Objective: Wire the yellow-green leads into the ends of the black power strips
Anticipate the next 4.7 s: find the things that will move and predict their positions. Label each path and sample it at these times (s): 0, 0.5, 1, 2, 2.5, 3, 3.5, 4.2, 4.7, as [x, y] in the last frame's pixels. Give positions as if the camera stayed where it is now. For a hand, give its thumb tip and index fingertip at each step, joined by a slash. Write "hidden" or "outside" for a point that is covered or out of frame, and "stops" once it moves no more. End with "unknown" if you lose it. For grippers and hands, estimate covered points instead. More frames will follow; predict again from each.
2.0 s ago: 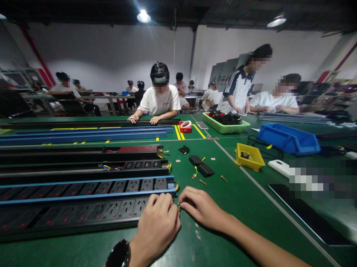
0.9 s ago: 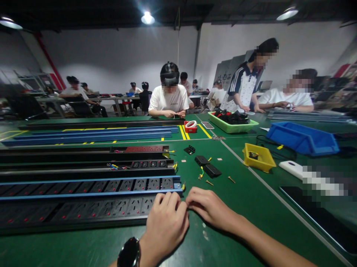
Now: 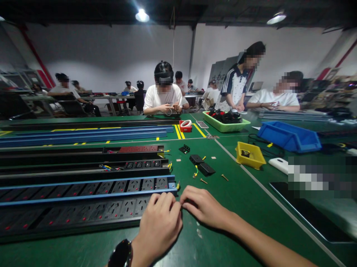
right hand: [184, 204]/[181, 207] [184, 204]/[181, 205] [183, 204]/[181, 205] [184, 204]/[181, 206] [183, 203]/[181, 205] [183, 203]/[180, 205] [184, 203]/[180, 205] [203, 183]/[203, 181] [199, 185]/[194, 185]

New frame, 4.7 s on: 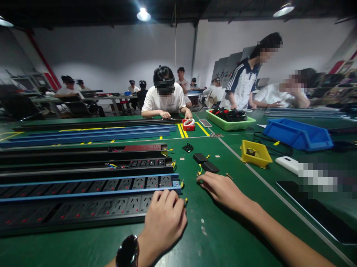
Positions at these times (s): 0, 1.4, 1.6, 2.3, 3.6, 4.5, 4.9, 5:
brass screw: hidden [182, 193] [182, 199] stops
left hand: [183, 207]/[182, 209] [183, 205]/[181, 209] [183, 205]/[181, 209] [183, 204]/[181, 206] [184, 206]/[180, 198] [184, 205]/[177, 200] stops
right hand: [203, 184]/[197, 183] [181, 191]/[183, 189] [180, 195]/[182, 193] [181, 195]/[179, 197] [196, 186]/[192, 185] [196, 190]/[190, 190] stops

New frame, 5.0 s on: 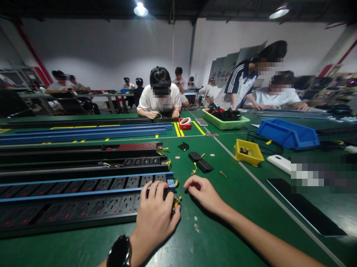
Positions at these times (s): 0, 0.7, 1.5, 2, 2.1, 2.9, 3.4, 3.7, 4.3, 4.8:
brass screw: [176, 199] [177, 200] [178, 201] [181, 204] stops
right hand: [190, 189]/[184, 189] [190, 190]/[184, 190] [190, 190]/[184, 190] [190, 190]/[184, 191] [190, 190]/[184, 191] [190, 191]/[183, 192] [182, 195]/[179, 199] stops

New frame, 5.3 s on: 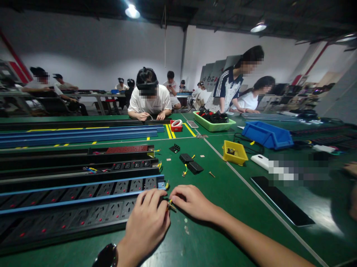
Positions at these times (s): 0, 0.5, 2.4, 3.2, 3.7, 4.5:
black plastic end cap: [195, 168] [195, 168] [197, 170] [181, 181] [184, 190] [181, 202]
left hand: [166, 207]/[168, 206] [166, 207]/[168, 206] [167, 207]/[168, 207] [167, 207]/[168, 206] [167, 207]/[168, 207] [171, 213]/[168, 208]
right hand: [171, 197]/[170, 203] [175, 192]/[173, 198] [200, 164]/[206, 168] [184, 179]/[186, 180] [189, 188]/[189, 183] [183, 203]/[179, 200]

